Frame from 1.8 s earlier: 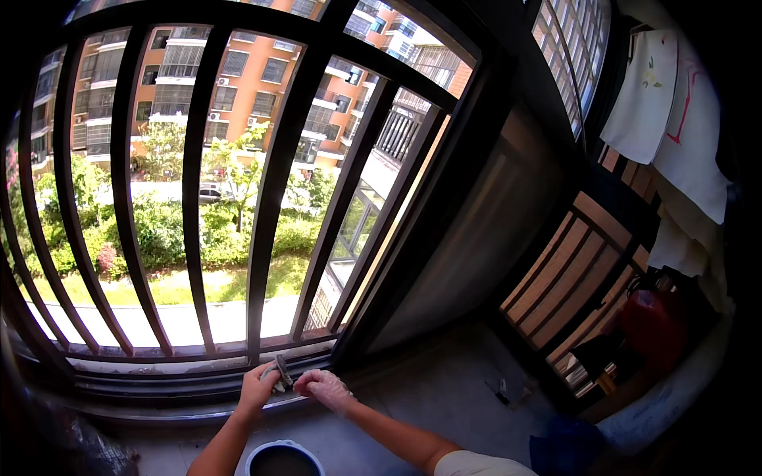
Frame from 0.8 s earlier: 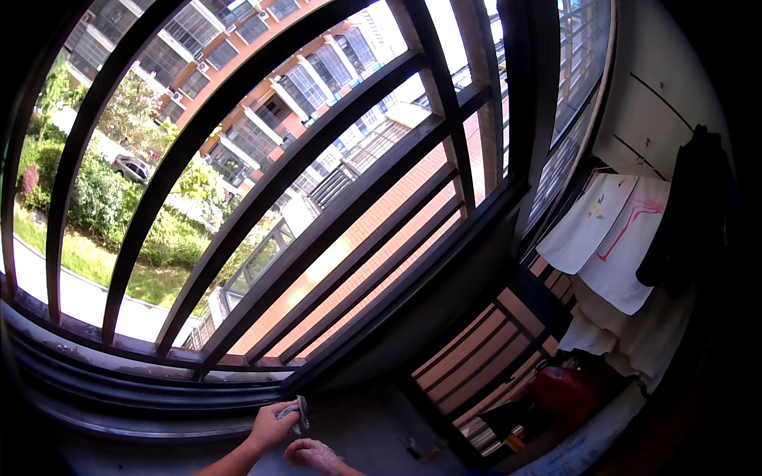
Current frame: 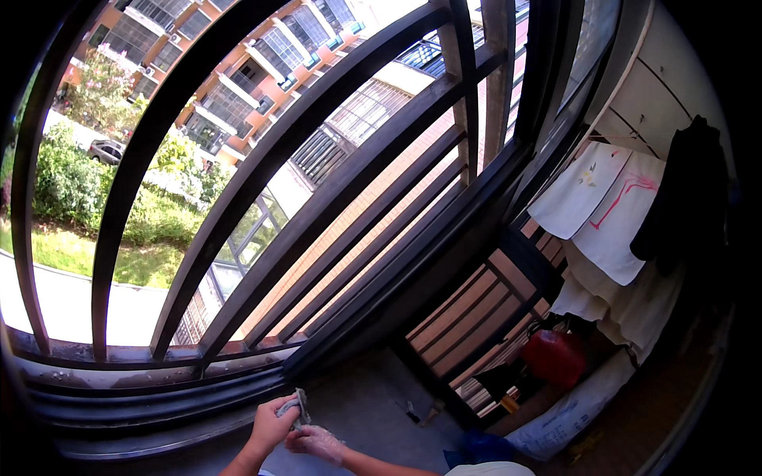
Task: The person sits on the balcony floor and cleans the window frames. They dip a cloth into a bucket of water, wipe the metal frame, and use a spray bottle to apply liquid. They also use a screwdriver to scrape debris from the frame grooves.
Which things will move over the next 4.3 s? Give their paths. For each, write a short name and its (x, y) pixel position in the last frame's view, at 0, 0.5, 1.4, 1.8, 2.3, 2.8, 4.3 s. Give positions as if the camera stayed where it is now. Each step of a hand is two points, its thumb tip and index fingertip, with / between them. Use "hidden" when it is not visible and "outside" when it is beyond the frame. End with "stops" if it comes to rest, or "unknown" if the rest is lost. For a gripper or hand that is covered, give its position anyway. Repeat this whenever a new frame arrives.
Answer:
grey-green cleaning cloth: (299, 408) (259, 399) outside outside outside outside outside
left hand: (297, 408)/(299, 397) (259, 399)/(253, 387) outside outside outside outside outside
right hand: (291, 438)/(286, 437) (239, 436)/(234, 434) (183, 467)/(177, 469) outside outside outside outside

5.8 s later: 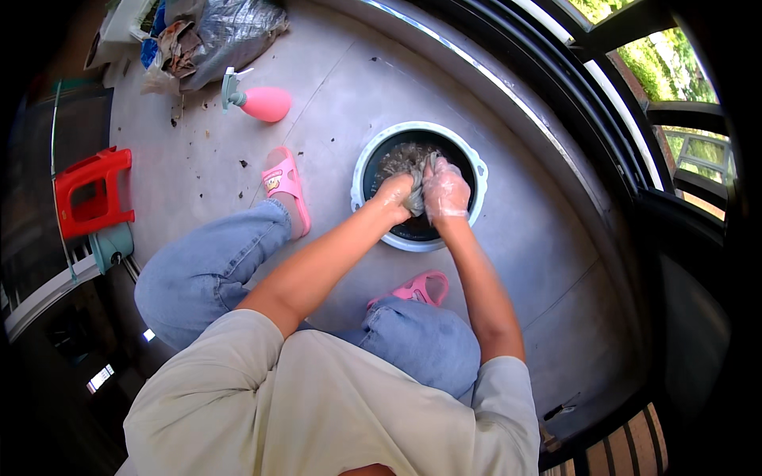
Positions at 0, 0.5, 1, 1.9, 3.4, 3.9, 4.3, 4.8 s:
grey-green cleaning cloth: (417, 190) (399, 183) (407, 194) (435, 194) (424, 162) (411, 172) (397, 115) outside
left hand: (417, 172)/(423, 172) (400, 162)/(414, 170) (406, 174)/(407, 175) (421, 193)/(422, 188) (424, 137)/(412, 168) (408, 152)/(410, 150) outside unknown
right hand: (417, 171)/(426, 172) (407, 176)/(414, 174) (424, 171)/(430, 177) (414, 196)/(416, 186) (416, 174)/(431, 151) (423, 181)/(430, 158) (403, 113)/(407, 111) outside

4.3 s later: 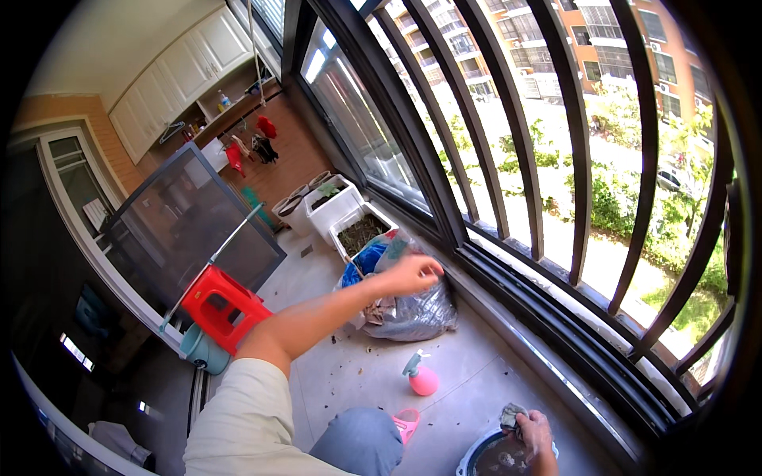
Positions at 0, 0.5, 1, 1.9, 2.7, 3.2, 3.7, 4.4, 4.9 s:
grey-green cleaning cloth: (513, 416) (470, 259) (421, 130) outside (362, 21) (351, 6) outside outside outside
left hand: (435, 277)/(440, 270) (330, 29)/(314, 32) (340, 24)/(329, 17) (344, 26)/(331, 17) (342, 28)/(330, 21) (344, 27)/(333, 20) (346, 27)/(334, 19) (351, 27)/(338, 18) (354, 26)/(339, 18)
right hand: (517, 416)/(519, 414) (468, 268)/(475, 263) (415, 128)/(428, 127) outside (367, 26)/(368, 24) (349, 4)/(359, 4) outside outside outside

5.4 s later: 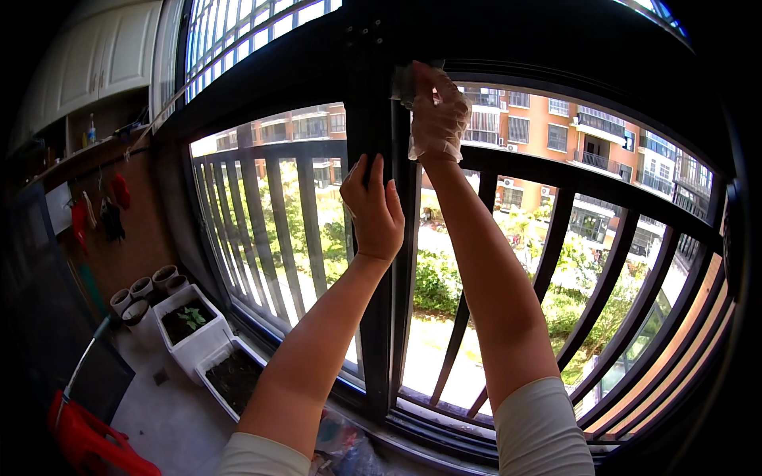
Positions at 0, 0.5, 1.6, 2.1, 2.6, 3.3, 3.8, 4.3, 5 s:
grey-green cleaning cloth: (407, 83) (398, 83) (388, 110) (386, 77) (378, 84) (378, 161) (391, 97) (372, 88) (385, 85)
left hand: (390, 183)/(379, 156) (386, 184)/(377, 157) (381, 183)/(372, 157) (382, 180)/(373, 154) (381, 180)/(373, 154) (369, 179)/(362, 153) (368, 179)/(366, 153) (375, 183)/(374, 156) (375, 184)/(373, 157)
right hand: (419, 73)/(415, 63) (400, 86)/(407, 65) (386, 129)/(389, 105) (385, 98)/(387, 79) (386, 104)/(381, 78) (386, 186)/(373, 167) (394, 98)/(391, 81) (380, 65)/(384, 63) (383, 71)/(391, 65)

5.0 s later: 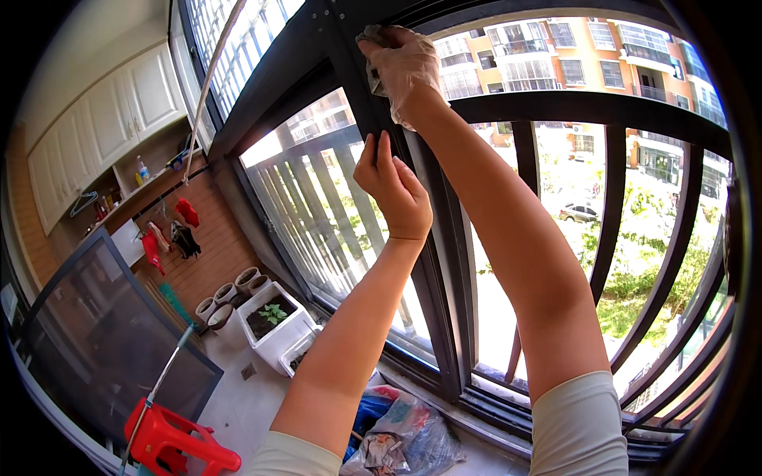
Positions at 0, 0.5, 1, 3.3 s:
grey-green cleaning cloth: (374, 57) (374, 50) (370, 52) (437, 290)
left hand: (395, 162)/(383, 135) (396, 162)/(382, 134) (393, 164)/(382, 136) (384, 149)/(369, 127)
right hand: (362, 44)/(374, 35) (372, 41)/(384, 29) (364, 54)/(375, 34) (438, 283)/(432, 282)

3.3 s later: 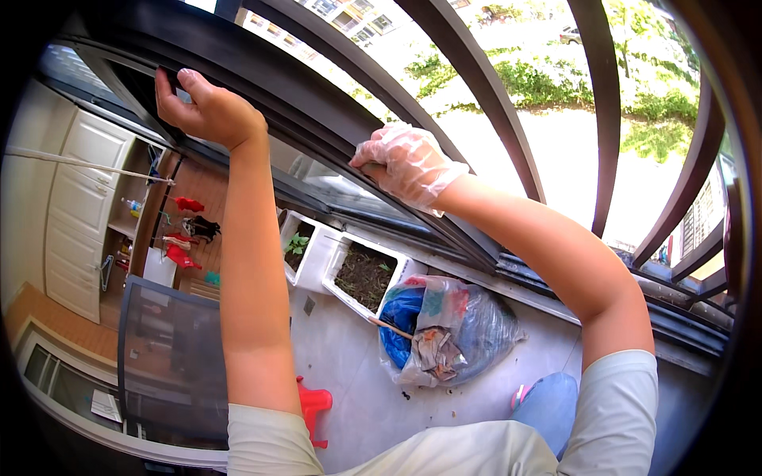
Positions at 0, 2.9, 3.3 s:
grey-green cleaning cloth: (369, 164) (490, 215) (401, 165)
left hand: (178, 75)/(166, 67) (296, 101)/(244, 100) (300, 109)/(250, 104)
right hand: (365, 155)/(357, 157) (476, 208)/(483, 196) (398, 172)/(396, 152)

